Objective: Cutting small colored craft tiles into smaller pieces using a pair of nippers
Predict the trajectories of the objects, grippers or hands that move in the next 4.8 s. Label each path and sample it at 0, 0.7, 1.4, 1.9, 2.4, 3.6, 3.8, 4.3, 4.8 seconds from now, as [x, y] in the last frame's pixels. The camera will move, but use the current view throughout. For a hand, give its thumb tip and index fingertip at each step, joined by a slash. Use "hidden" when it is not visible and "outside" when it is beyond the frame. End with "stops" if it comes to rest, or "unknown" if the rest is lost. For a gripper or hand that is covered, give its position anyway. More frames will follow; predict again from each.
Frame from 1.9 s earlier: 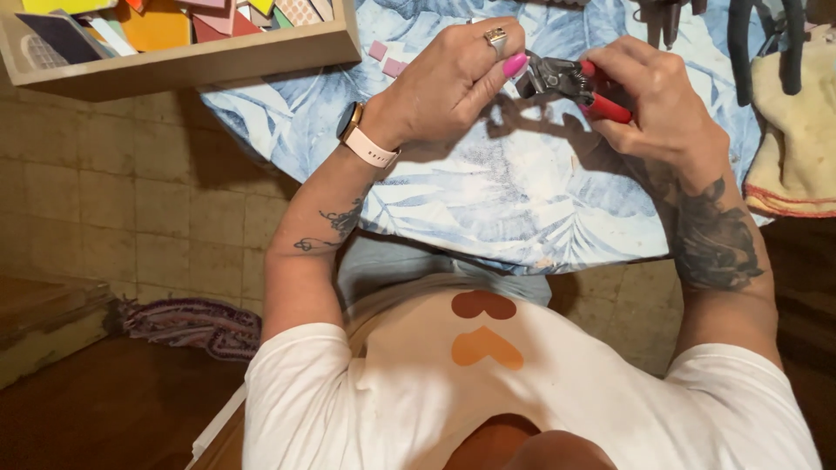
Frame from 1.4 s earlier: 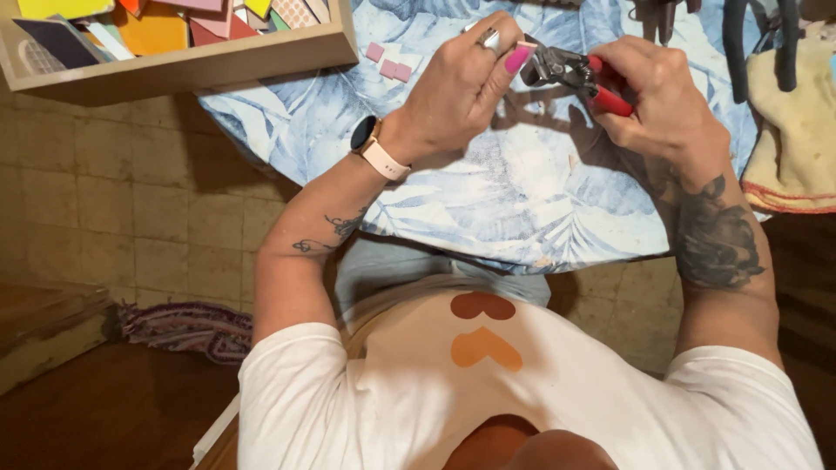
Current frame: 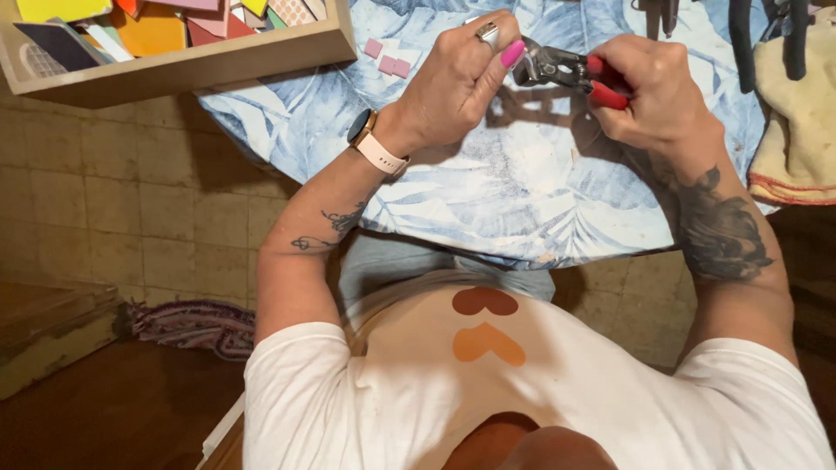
right hand: [605, 101]/[598, 71] [602, 107]/[582, 59] [606, 99]/[603, 82] [598, 108]/[583, 52] [592, 102]/[584, 52] [597, 105]/[586, 58] [600, 103]/[588, 56] [598, 102]/[587, 52] [603, 105]/[589, 59]

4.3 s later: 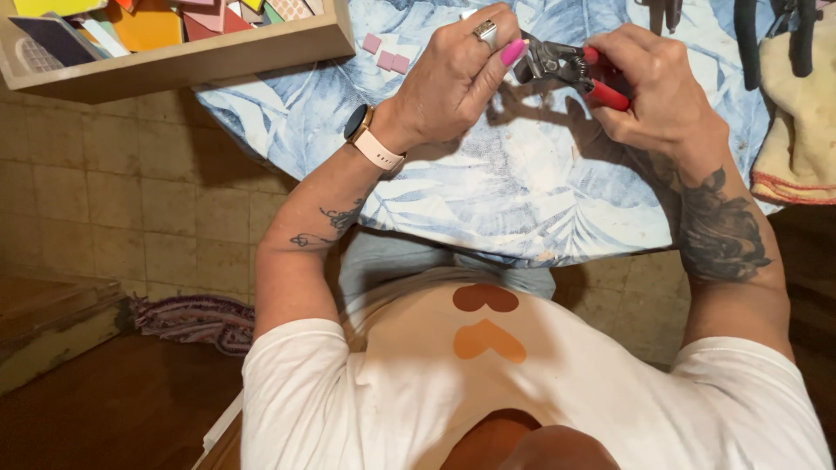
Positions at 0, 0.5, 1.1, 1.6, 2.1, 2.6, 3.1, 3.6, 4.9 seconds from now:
small pink tile piece: [521, 55] [522, 57] [515, 61] [512, 70] [521, 55] [520, 59] stops
right hand: [598, 98]/[587, 48] [602, 102]/[589, 55] [602, 104]/[585, 51] [596, 108]/[580, 53] [600, 102]/[587, 50] [614, 98]/[603, 71] [595, 104]/[583, 50] stops

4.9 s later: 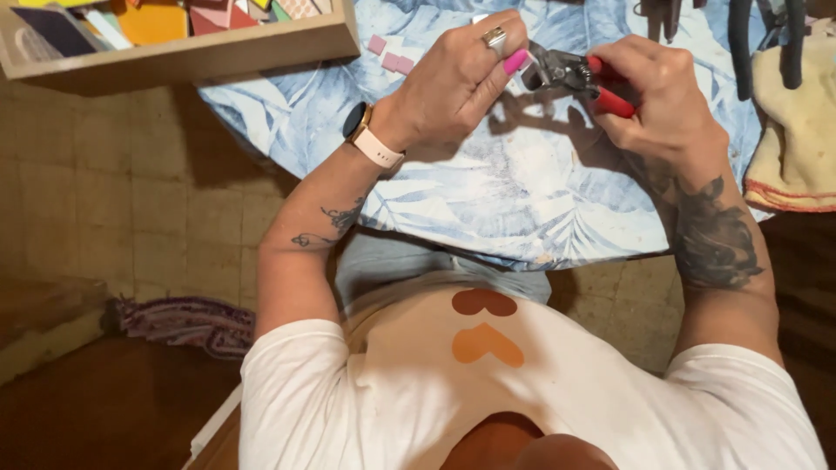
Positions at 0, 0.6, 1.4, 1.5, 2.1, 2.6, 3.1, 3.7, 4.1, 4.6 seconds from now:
left hand: [518, 53]/[502, 71] [516, 49]/[502, 67] [521, 44]/[489, 70] [521, 44]/[485, 73] [520, 42]/[494, 71] [518, 55]/[501, 67] stops
right hand: [605, 109]/[588, 60] [602, 109]/[588, 57] [602, 108]/[590, 57] [603, 107]/[591, 60] [607, 106]/[595, 73] [601, 110]/[583, 53] [609, 110]/[596, 76] [598, 105]/[583, 54] [602, 107]/[588, 58] [603, 112]/[585, 64]

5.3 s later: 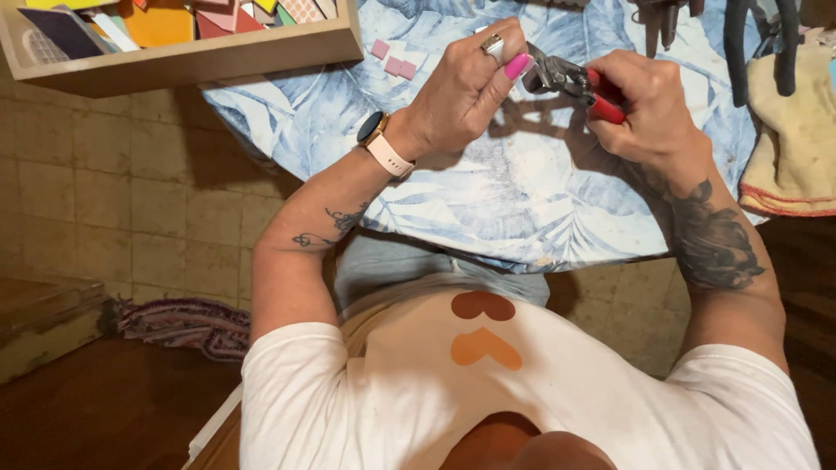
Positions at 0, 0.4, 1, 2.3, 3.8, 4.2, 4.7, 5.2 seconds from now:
red-handled tile nippers: [575, 80] [576, 83] [564, 98] [569, 97] [567, 103] [581, 81] stops
small pink tile piece: [526, 68] [526, 75] [515, 96] [517, 93] [518, 102] [536, 71] [529, 68] [528, 79]
left hand: [522, 57]/[494, 84] [520, 62]/[493, 82] [520, 82]/[494, 94] [522, 82]/[494, 94] [524, 87]/[496, 99] [528, 61]/[499, 83] [523, 58]/[490, 91] [527, 65]/[508, 85]
right hand: [602, 117]/[591, 86] [602, 119]/[582, 70] [597, 127]/[576, 78] [605, 125]/[590, 98] [601, 130]/[580, 82] [611, 119]/[593, 71] [611, 113]/[598, 83] [608, 119]/[588, 62]

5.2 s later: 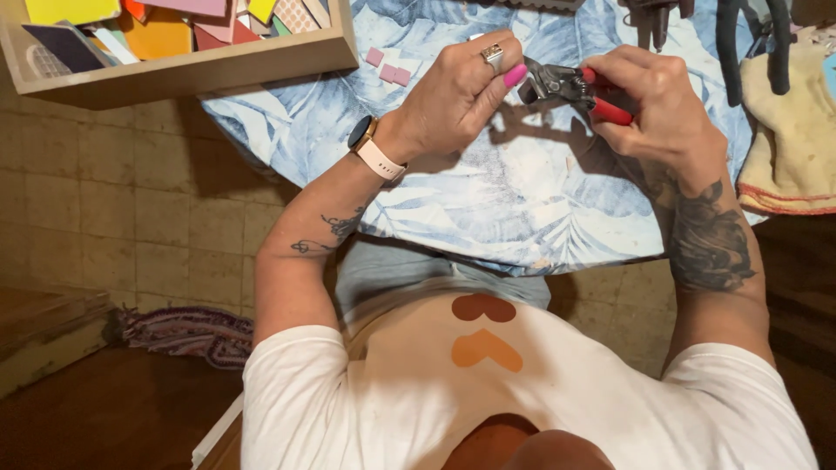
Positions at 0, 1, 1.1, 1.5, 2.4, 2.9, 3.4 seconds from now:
red-handled tile nippers: [573, 86] [580, 91] [583, 74] [583, 58] [595, 69] [581, 104] [564, 115]
small pink tile piece: [521, 81] [521, 85] [523, 65] [506, 23] outside outside outside
left hand: [519, 67]/[501, 87] [519, 69]/[501, 92] [516, 58]/[498, 85] [503, 27]/[509, 14] [506, 8]/outside outside outside
right hand: [605, 119]/[583, 63] [611, 114]/[602, 90] [612, 114]/[604, 82] [611, 97]/[602, 56] [620, 103]/[609, 60] [607, 127]/[604, 86] [599, 132]/[599, 92]

